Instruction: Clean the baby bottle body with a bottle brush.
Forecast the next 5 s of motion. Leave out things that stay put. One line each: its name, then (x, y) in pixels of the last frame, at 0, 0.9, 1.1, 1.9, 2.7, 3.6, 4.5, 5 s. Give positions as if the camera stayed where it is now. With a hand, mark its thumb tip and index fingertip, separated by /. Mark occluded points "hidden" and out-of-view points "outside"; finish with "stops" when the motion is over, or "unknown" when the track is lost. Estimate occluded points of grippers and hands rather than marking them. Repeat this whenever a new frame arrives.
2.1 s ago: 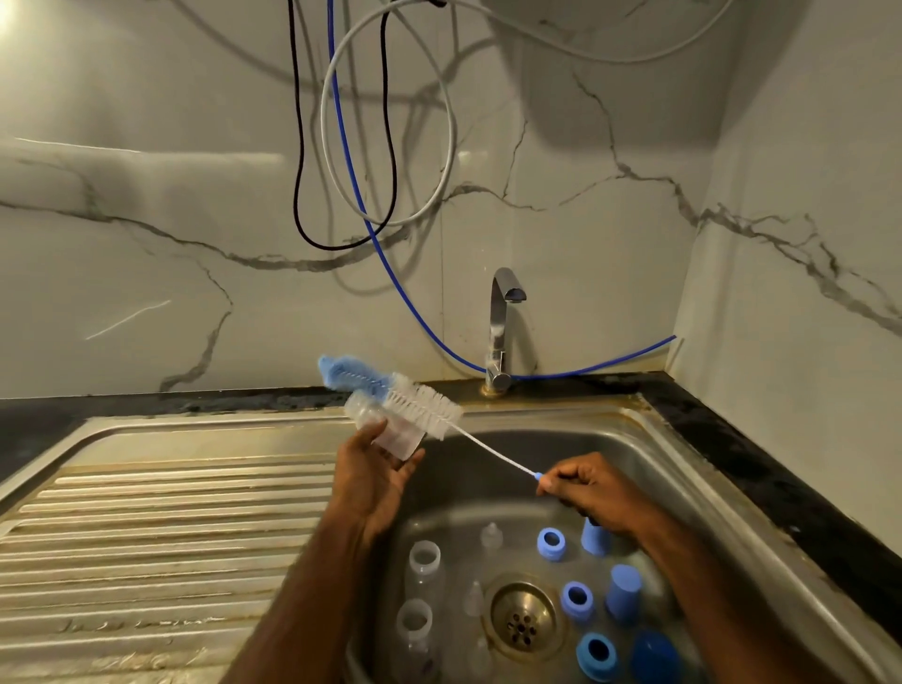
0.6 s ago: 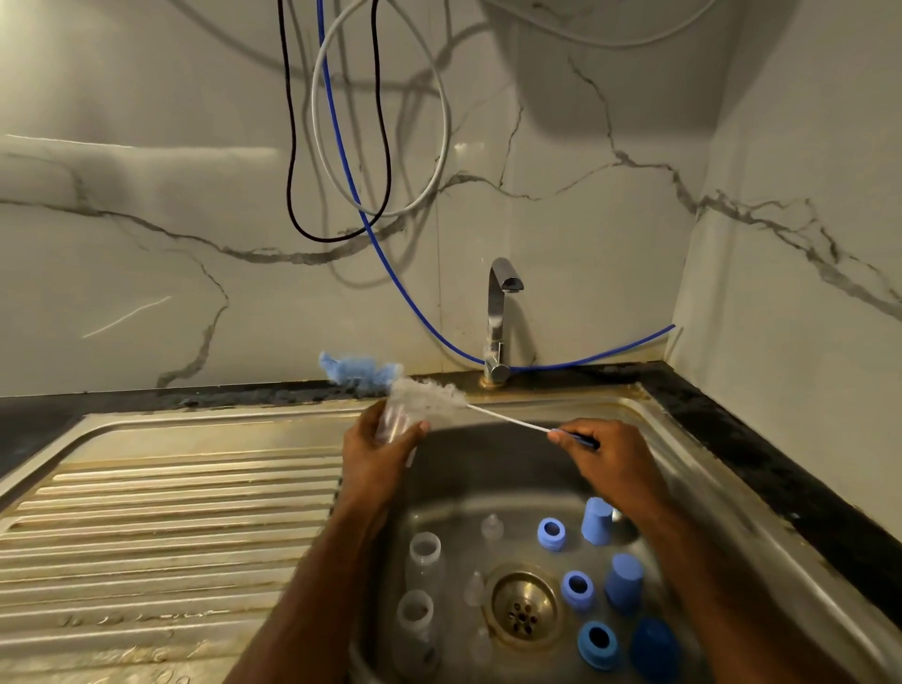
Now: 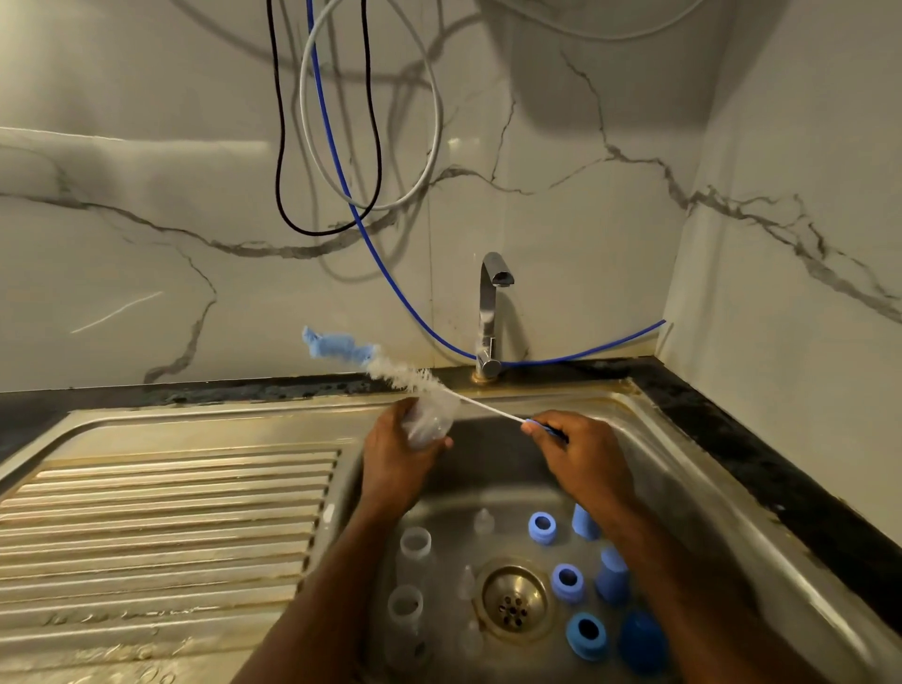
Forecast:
blue and white bottle brush: (411, 378) (426, 385) (430, 374) (431, 380) (450, 383) (403, 373) (415, 399) (416, 382)
clear baby bottle body: (428, 419) (413, 426) (418, 430) (439, 438) (406, 424) (433, 422) (384, 417) (384, 409)
left hand: (449, 438)/(412, 398) (413, 409)/(419, 412) (411, 399)/(428, 417) (439, 418)/(444, 423) (391, 400)/(420, 414) (412, 401)/(442, 416) (361, 391)/(382, 384) (370, 382)/(396, 378)
right hand: (528, 425)/(528, 426) (541, 428)/(537, 428) (545, 428)/(541, 427) (543, 427)/(540, 429) (557, 432)/(555, 433) (521, 433)/(516, 437) (529, 445)/(535, 462) (526, 442)/(527, 455)

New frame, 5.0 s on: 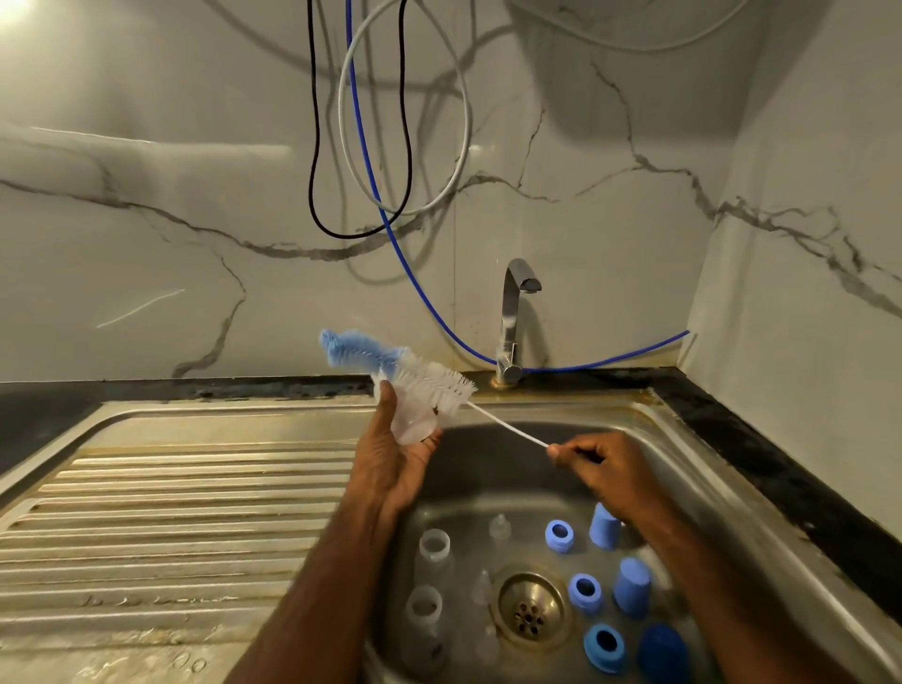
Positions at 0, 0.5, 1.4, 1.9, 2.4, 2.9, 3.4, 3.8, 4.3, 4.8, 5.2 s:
blue and white bottle brush: (440, 385) (429, 366) (409, 397) (432, 386) (428, 400) (430, 361) (445, 375) (430, 384) (431, 374) (428, 384) (430, 367)
clear baby bottle body: (409, 410) (433, 407) (395, 409) (406, 412) (412, 413) (430, 415) (395, 393) (393, 404) (393, 393) (398, 393) (414, 390)
left hand: (396, 383)/(420, 380) (410, 389)/(432, 388) (378, 386)/(403, 381) (382, 400)/(410, 384) (391, 391)/(412, 387) (405, 391)/(442, 393) (371, 379)/(400, 383) (377, 389)/(400, 391) (372, 381)/(398, 379) (371, 376)/(399, 371) (385, 379)/(412, 377)
right hand: (549, 448)/(549, 462) (525, 445)/(531, 465) (526, 448)/(525, 453) (532, 456)/(537, 479) (531, 466)/(535, 488) (520, 455)/(522, 479) (548, 445)/(539, 452) (541, 446)/(533, 457) (542, 438)/(532, 445) (540, 442)/(533, 453) (535, 440)/(526, 452)

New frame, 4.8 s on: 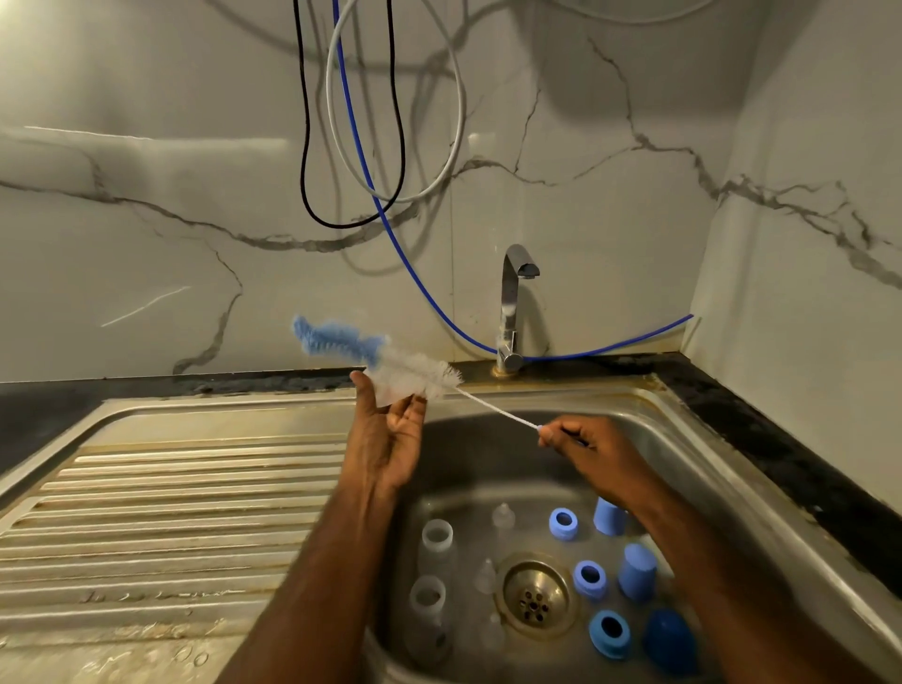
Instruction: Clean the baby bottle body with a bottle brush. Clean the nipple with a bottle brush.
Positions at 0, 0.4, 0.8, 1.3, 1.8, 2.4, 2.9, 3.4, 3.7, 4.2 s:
blue and white bottle brush: (427, 374) (428, 356) (423, 371) (465, 334) (474, 365) (462, 384) (466, 384) (473, 373) (469, 372) (469, 365)
clear baby bottle body: (396, 384) (412, 380) (408, 383) (398, 399) (448, 449) (448, 491) (445, 496) stops
clear bottle nipple: (503, 518) (503, 518) (503, 518) (503, 518) (503, 518) (503, 518) (503, 518) (503, 518) (494, 491) (477, 438)
left hand: (369, 367)/(398, 361) (382, 370)/(411, 367) (384, 371)/(410, 365) (392, 388)/(397, 392) (465, 464)/(448, 419) (444, 519)/(449, 445) (442, 516)/(449, 440) (505, 496)/(510, 470) (509, 518)/(510, 500) (475, 443)/(472, 424)
right hand: (541, 430)/(535, 442) (536, 428)/(528, 440) (533, 433)/(529, 453) (565, 418)/(558, 434) (575, 429)/(573, 452) (563, 437)/(564, 463) (565, 436)/(568, 462) (569, 430)/(570, 456) (565, 428)/(564, 452) (566, 425)/(562, 450)

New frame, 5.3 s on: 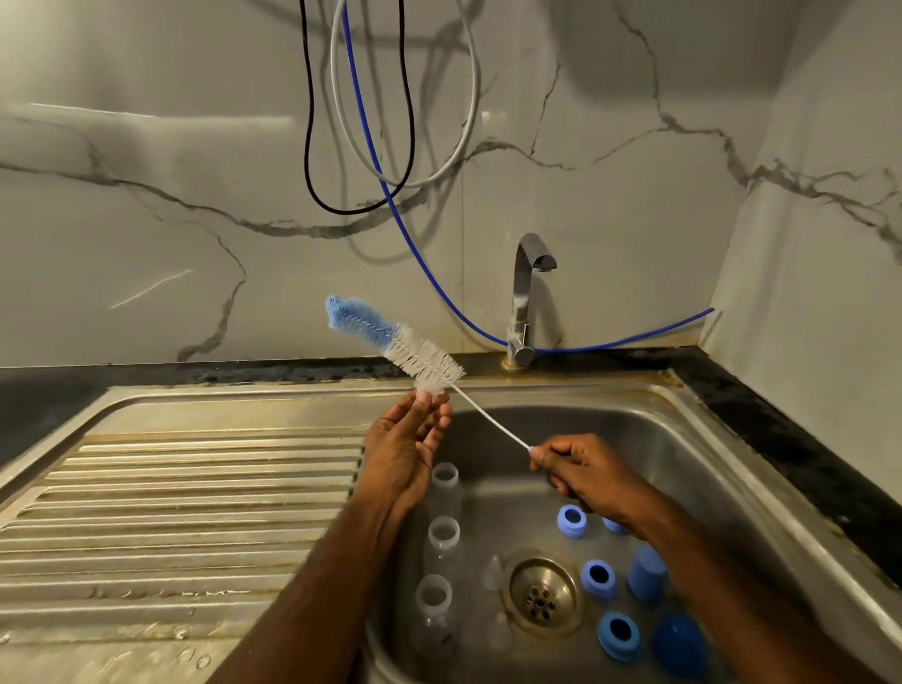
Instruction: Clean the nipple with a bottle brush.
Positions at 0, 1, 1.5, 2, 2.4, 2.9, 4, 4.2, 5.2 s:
blue and white bottle brush: (428, 362) (423, 375) (417, 375) (420, 371) (417, 381) (417, 371) stops
clear bottle nipple: (430, 386) (431, 402) (422, 404) (428, 397) (427, 409) (423, 399) (428, 391) (424, 397) (430, 400)
left hand: (426, 395)/(434, 390) (421, 397)/(439, 410) (429, 405)/(426, 398) (424, 399)/(434, 398) (420, 400)/(436, 407) (424, 399)/(419, 393) (424, 392)/(431, 392) (430, 401)/(420, 383) (421, 388)/(442, 397)
right hand: (534, 449)/(531, 472) (521, 462)/(529, 488) (506, 469)/(517, 501) (517, 465)/(530, 491) (518, 472)/(535, 497) (506, 469)/(521, 501) (510, 472)/(523, 503) (506, 479)/(520, 510) (516, 474)/(532, 495)

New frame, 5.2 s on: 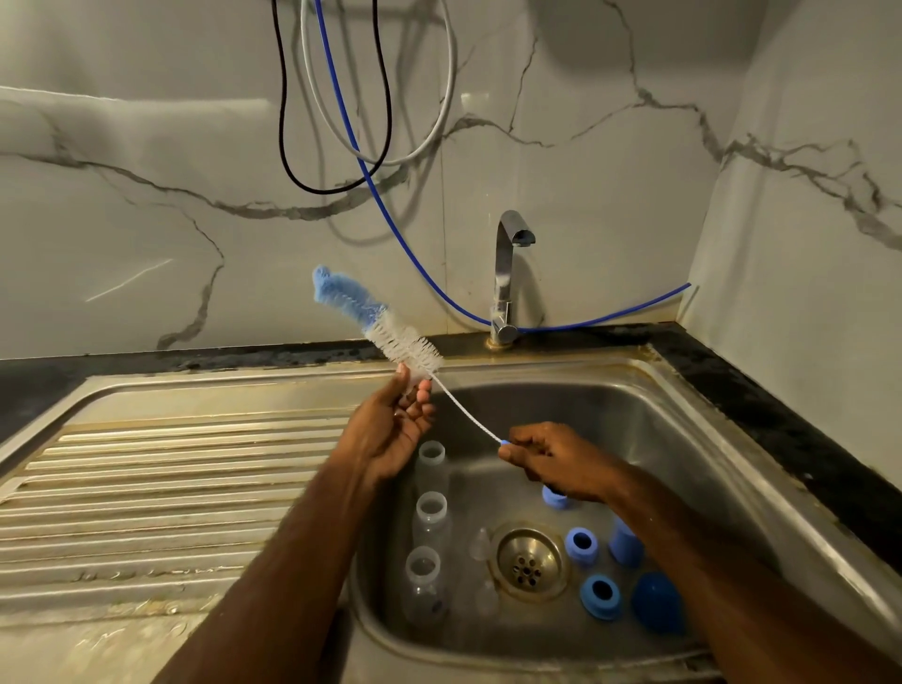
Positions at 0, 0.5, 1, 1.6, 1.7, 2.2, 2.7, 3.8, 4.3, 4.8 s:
blue and white bottle brush: (407, 347) (409, 360) (409, 357) (409, 352) (405, 353) (440, 308) (414, 353) (411, 344) (419, 359) (409, 362)
clear bottle nipple: (414, 378) (416, 382) (413, 377) (413, 376) (413, 376) (422, 385) (404, 386) (420, 372) (371, 369) (437, 400)
left hand: (405, 366)/(426, 374) (406, 375)/(423, 385) (416, 381)/(406, 362) (414, 380)/(410, 370) (417, 380)/(409, 366) (411, 377)/(429, 382) (411, 387)/(404, 391) (417, 376)/(414, 379) (372, 370)/(375, 368) (433, 398)/(432, 400)
right hand: (500, 446)/(516, 466) (506, 449)/(523, 468) (492, 448)/(507, 479) (494, 441)/(513, 474) (491, 442)/(510, 474) (515, 412)/(525, 437) (511, 427)/(525, 457) (508, 422)/(526, 448) (528, 422)/(547, 445) (526, 415)/(542, 438)

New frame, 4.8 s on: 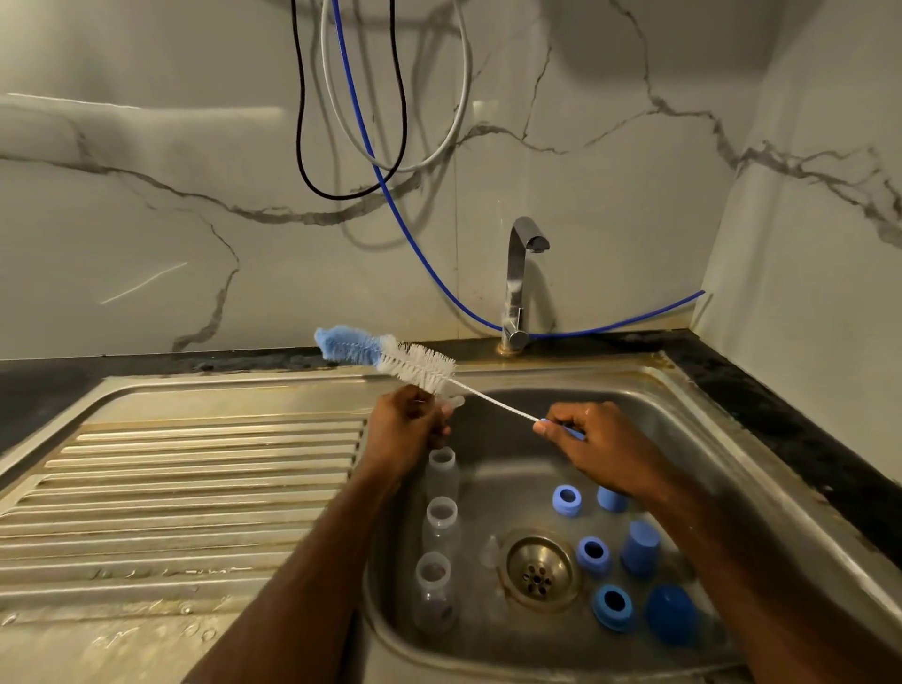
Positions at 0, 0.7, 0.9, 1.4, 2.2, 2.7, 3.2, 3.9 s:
blue and white bottle brush: (421, 367) (430, 365) (448, 362) (432, 357) (425, 351) (418, 347) (428, 354) (433, 358)
clear bottle nipple: (448, 405) (431, 395) (405, 381) (424, 385) (408, 372) (435, 381) (424, 382) (387, 366)
left hand: (445, 403)/(443, 405) (430, 395)/(438, 394) (399, 383)/(411, 381) (418, 382)/(429, 380) (401, 371)/(412, 368) (435, 379)/(442, 378) (426, 381)/(427, 374) (380, 365)/(405, 364)
right hand: (538, 421)/(554, 444) (544, 422)/(562, 443) (562, 423)/(578, 444) (543, 423)/(555, 444) (525, 427)/(538, 454) (520, 422)/(535, 447) (534, 421)/(549, 445) (534, 430)/(547, 460)

